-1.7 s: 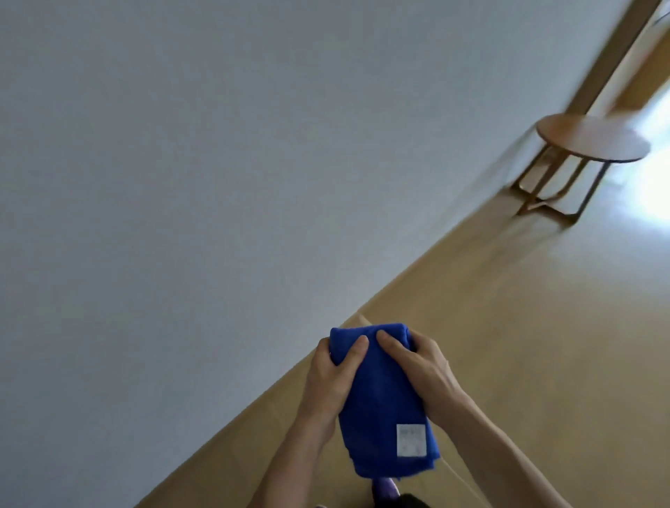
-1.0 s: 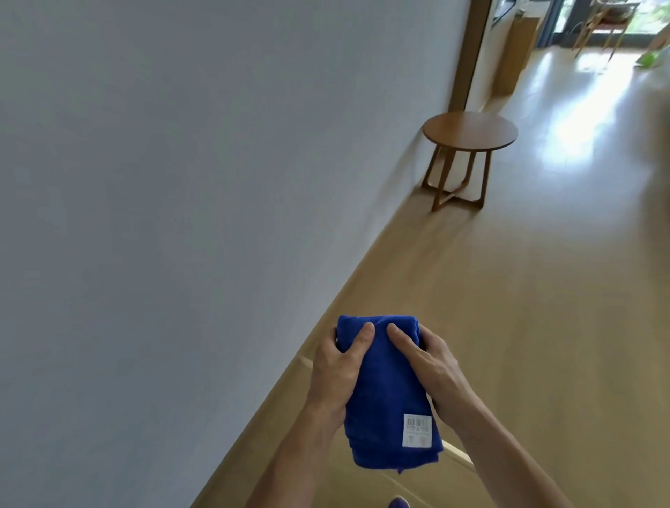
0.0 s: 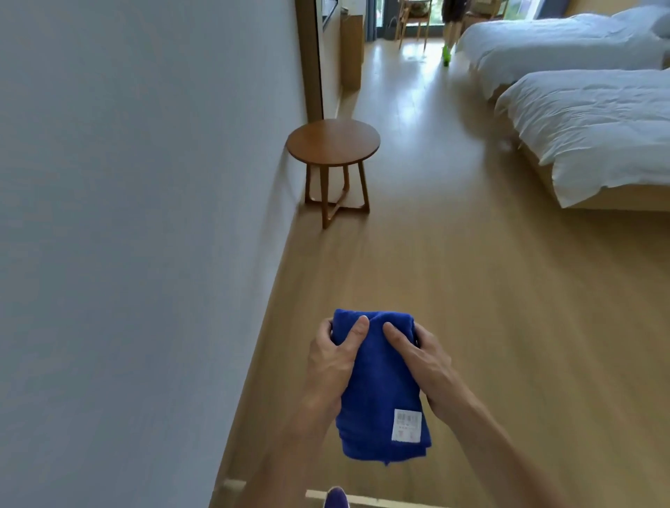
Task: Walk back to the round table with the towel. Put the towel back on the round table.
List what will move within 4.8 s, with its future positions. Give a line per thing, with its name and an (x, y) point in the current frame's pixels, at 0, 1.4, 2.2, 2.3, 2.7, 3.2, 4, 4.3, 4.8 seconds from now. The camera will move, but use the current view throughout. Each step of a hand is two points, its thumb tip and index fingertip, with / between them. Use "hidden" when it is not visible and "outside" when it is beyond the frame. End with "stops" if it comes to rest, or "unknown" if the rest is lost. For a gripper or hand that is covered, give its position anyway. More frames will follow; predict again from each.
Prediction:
blue towel with white label: (380, 385) (404, 177) (405, 128) (407, 121) (400, 113) (378, 94) (364, 80) (362, 78) (351, 81)
left hand: (367, 317)/(359, 324) (398, 146)/(387, 159) (392, 108)/(388, 117) (394, 100)/(388, 112) (383, 97)/(381, 105) (364, 80)/(363, 89) (346, 74)/(348, 78) (344, 69)/(345, 77) (333, 77)/(334, 83)
right hand: (384, 323)/(379, 326) (403, 148)/(399, 155) (400, 106)/(398, 111) (401, 99)/(400, 104) (392, 94)/(391, 100) (371, 80)/(371, 84) (351, 72)/(352, 75) (348, 75)/(350, 78) (340, 73)/(340, 76)

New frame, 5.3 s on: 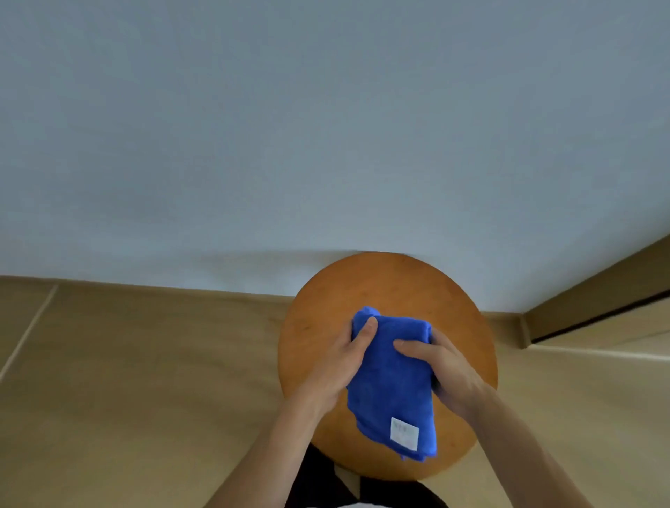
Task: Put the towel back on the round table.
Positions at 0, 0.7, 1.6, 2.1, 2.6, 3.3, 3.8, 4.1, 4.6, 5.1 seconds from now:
blue towel with white label: (393, 383) (420, 408) (390, 396) (383, 398) (379, 382) (377, 363) stops
left hand: (375, 314)/(385, 316) (399, 364)/(384, 362) (362, 359)/(350, 356) (362, 371)/(354, 357) (357, 372)/(339, 344) (352, 355)/(340, 337) (365, 347)/(356, 324) (374, 355)/(359, 330) (359, 366)/(345, 340) (354, 380)/(345, 351)
right hand: (392, 342)/(385, 331) (431, 372)/(417, 352) (430, 364)/(426, 363) (408, 385)/(418, 374) (410, 371)/(415, 355) (409, 355)/(415, 356) (401, 351)/(402, 324) (395, 353)/(403, 333) (400, 359)/(413, 337) (402, 374)/(412, 348)

